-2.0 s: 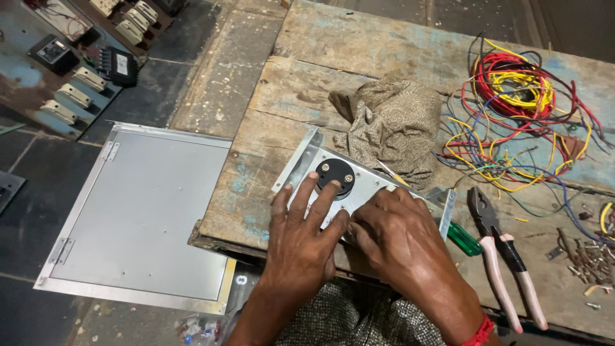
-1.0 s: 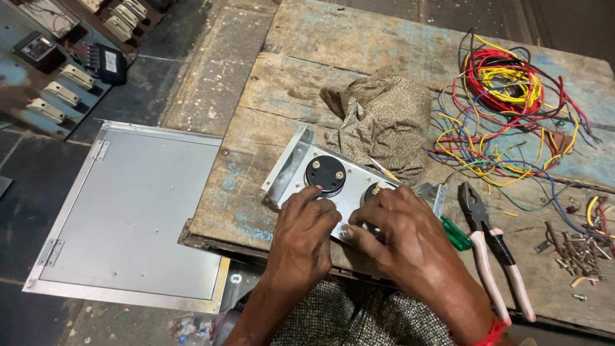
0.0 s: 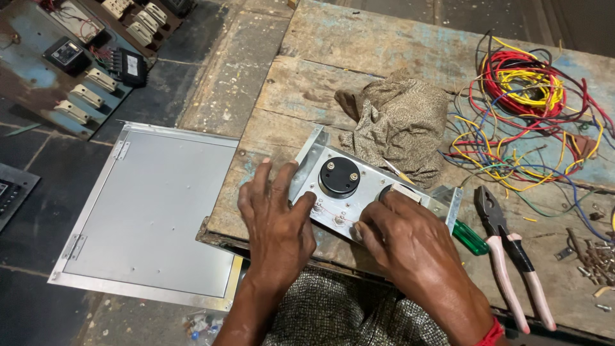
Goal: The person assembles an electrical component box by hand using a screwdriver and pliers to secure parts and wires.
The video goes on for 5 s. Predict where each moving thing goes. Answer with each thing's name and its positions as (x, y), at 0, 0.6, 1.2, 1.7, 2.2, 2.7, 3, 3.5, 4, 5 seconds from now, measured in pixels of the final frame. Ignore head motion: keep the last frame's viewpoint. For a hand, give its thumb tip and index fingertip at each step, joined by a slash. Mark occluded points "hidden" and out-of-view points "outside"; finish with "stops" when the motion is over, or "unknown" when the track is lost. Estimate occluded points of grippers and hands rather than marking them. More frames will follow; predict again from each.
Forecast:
left hand: (303, 213)/(311, 205) (318, 226)/(333, 209) (337, 231)/(351, 226) (334, 238)/(350, 230) (337, 236)/(352, 229) (335, 235)/(352, 226) (340, 236)/(353, 227) (301, 220)/(315, 207) (301, 213)/(313, 205) (305, 212)/(316, 204)
right hand: (361, 228)/(371, 222) (361, 229)/(367, 217) (389, 230)/(389, 215) (381, 242)/(386, 224) (378, 242)/(384, 225) (375, 244)/(379, 216) (365, 235)/(371, 218) (362, 235)/(368, 223) stops

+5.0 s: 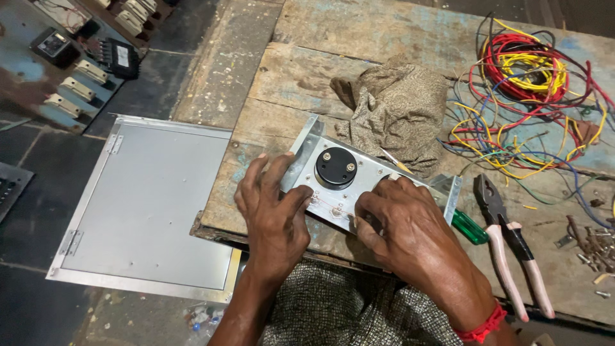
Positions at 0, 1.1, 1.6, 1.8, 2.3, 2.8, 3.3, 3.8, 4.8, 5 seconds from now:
left hand: (298, 203)/(310, 194) (338, 221)/(348, 218) (334, 223)/(350, 216) (334, 223)/(350, 216) (336, 220)/(351, 215) (340, 216)/(347, 213) (300, 211)/(303, 199) (303, 202)/(307, 198) stops
right hand: (358, 227)/(362, 213) (379, 236)/(384, 211) (375, 231)/(381, 214) (375, 232)/(379, 215) (371, 234)/(377, 210) (357, 226)/(364, 213) (360, 228)/(364, 216) (356, 228)/(360, 216) (353, 222)/(361, 219) (354, 223)/(360, 218)

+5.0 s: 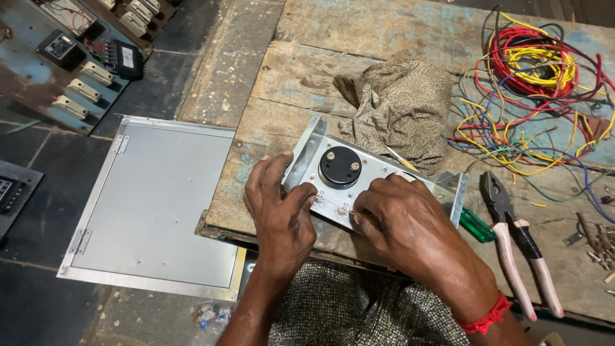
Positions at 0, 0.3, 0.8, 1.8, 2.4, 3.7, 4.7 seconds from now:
left hand: (308, 199)/(315, 194) (306, 197)/(312, 195) (307, 199)/(312, 195) (312, 198)/(315, 197) (314, 199)/(316, 197) (348, 224)/(359, 220) (320, 215)/(329, 198)
right hand: (359, 221)/(365, 215) (358, 223)/(363, 216) (361, 226)/(362, 216) (352, 221)/(358, 213) (370, 238)/(378, 208) (380, 233)/(386, 208) (381, 236)/(387, 211)

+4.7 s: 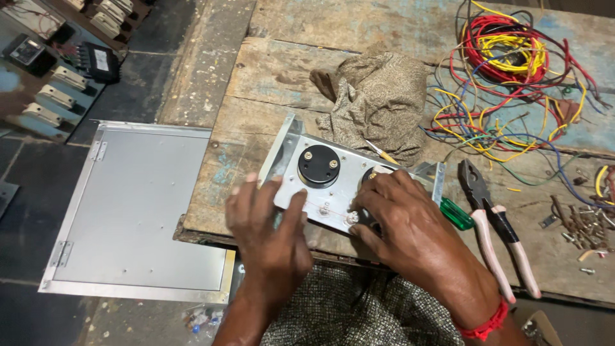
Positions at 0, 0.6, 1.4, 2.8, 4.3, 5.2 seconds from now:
metal panel with two round black meters: (346, 179) (348, 180) (346, 178) (348, 195) (343, 213) (343, 203)
green-handled screwdriver: (444, 206) (444, 206) (444, 206) (444, 206) (571, 174) (479, 190)
left hand: (298, 215)/(306, 196) (290, 209)/(292, 202) (291, 213)/(292, 199) (352, 236)/(344, 206) (290, 225)/(285, 194) (341, 229)/(346, 219)
right hand: (359, 231)/(364, 206) (348, 228)/(354, 212) (365, 228)/(369, 212) (443, 221)/(455, 204) (510, 181)/(495, 183) (424, 197)/(409, 195)

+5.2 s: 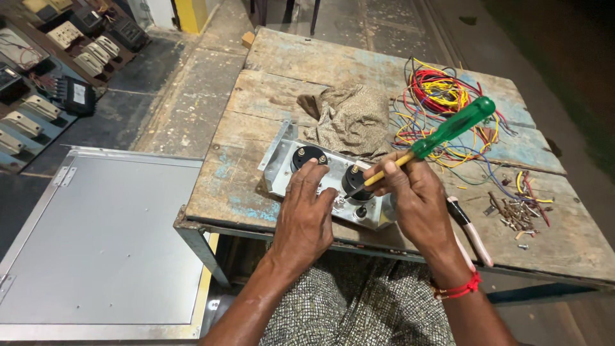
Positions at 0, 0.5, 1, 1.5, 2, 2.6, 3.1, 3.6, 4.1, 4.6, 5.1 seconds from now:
green-handled screwdriver: (423, 147) (414, 147) (396, 143) (383, 139) (383, 139) (380, 137) (378, 141) (384, 144) (381, 141) (389, 152) (389, 147)
right hand: (390, 161)/(379, 167) (384, 162)/(373, 168) (369, 164)/(361, 170) (353, 172)/(361, 169) (352, 173)/(355, 166) (350, 172)/(360, 160) (350, 175)/(353, 166) (351, 174)/(353, 162) (349, 174)/(360, 172) (352, 177)/(351, 172) (354, 178)/(354, 165)

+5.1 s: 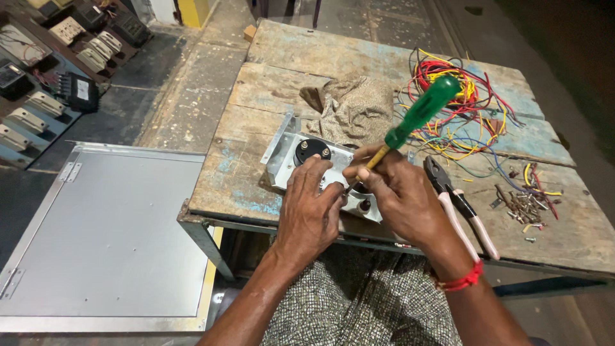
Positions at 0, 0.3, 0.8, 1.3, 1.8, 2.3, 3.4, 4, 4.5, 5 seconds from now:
metal panel with two round black meters: (333, 174) (335, 174) (336, 175) (336, 169) (341, 173) (339, 174) (340, 171) (343, 176) (333, 172) (346, 166)
green-handled screwdriver: (396, 138) (392, 134) (385, 135) (386, 135) (442, 132) (458, 145) (456, 145) (463, 182) (441, 204) (415, 197)
left hand: (340, 201)/(339, 192) (340, 200)/(340, 191) (338, 205)/(339, 192) (342, 203)/(341, 190) (352, 205)/(344, 190) (358, 197)/(342, 184) (343, 198)/(344, 188) (313, 197)/(300, 183) (284, 171)/(262, 168) (294, 142)/(290, 143)
right hand: (360, 170)/(359, 157) (356, 170)/(363, 166) (355, 172)/(362, 166) (354, 169)/(363, 169) (383, 162)/(386, 169) (397, 161)/(398, 169) (396, 162)/(396, 167) (418, 162)/(413, 156) (420, 187)/(415, 152) (443, 190)/(432, 154)

